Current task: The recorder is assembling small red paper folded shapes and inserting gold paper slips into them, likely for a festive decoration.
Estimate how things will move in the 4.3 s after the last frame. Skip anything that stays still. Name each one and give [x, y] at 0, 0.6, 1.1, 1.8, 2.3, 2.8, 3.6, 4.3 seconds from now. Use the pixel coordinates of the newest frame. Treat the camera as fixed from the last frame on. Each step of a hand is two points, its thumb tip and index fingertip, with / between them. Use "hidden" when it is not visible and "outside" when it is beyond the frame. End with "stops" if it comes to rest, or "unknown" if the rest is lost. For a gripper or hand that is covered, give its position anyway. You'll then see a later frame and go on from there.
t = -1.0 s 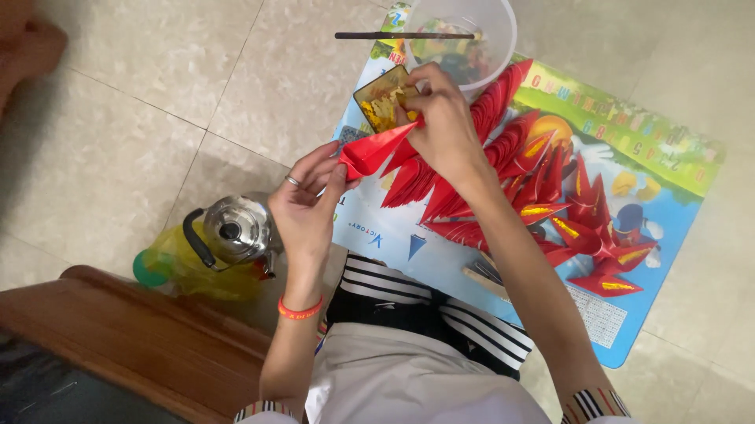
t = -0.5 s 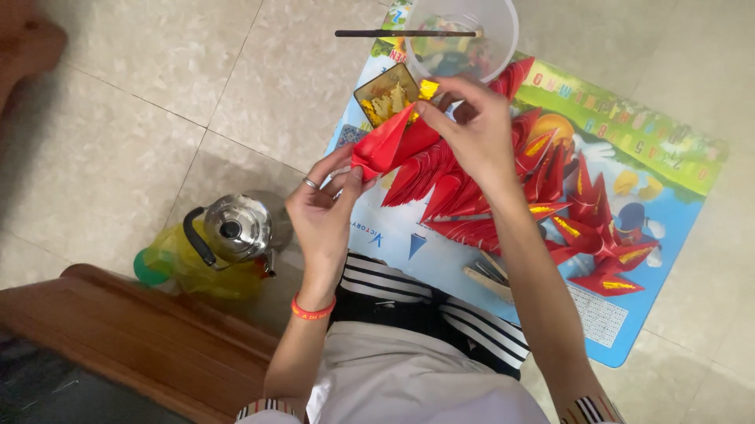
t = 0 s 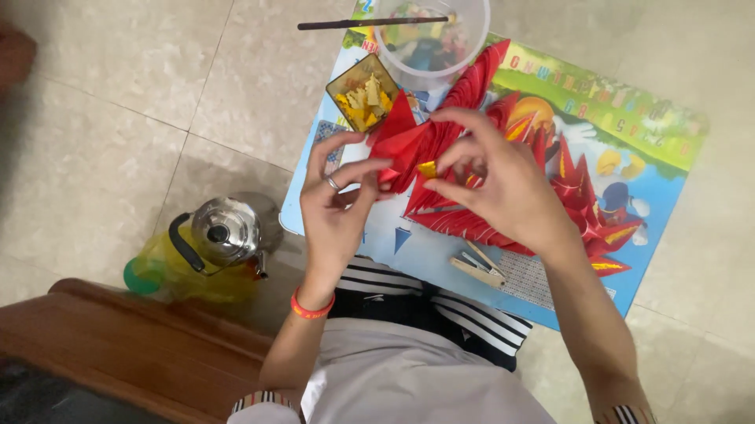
red folded paper petal: [403, 150] [442, 191] [441, 189] [476, 185] [505, 179] [510, 191] [498, 199] [494, 203]
gold paper slip: [428, 170] hidden hidden [459, 189] [486, 188] [490, 191] [496, 197] [501, 201]
left hand: [373, 172]/[379, 152] [439, 209]/[439, 184] [442, 212]/[444, 196] [451, 194]/[450, 180] [474, 195]/[471, 179] [482, 207]/[479, 195] [489, 208]/[475, 160] [486, 206]/[486, 184]
right hand: [430, 184]/[442, 116] [455, 205]/[435, 131] [465, 215]/[433, 137] [507, 229]/[546, 147] [529, 202]/[581, 167] [509, 201]/[555, 144] [512, 201]/[558, 141] [516, 204]/[541, 153]

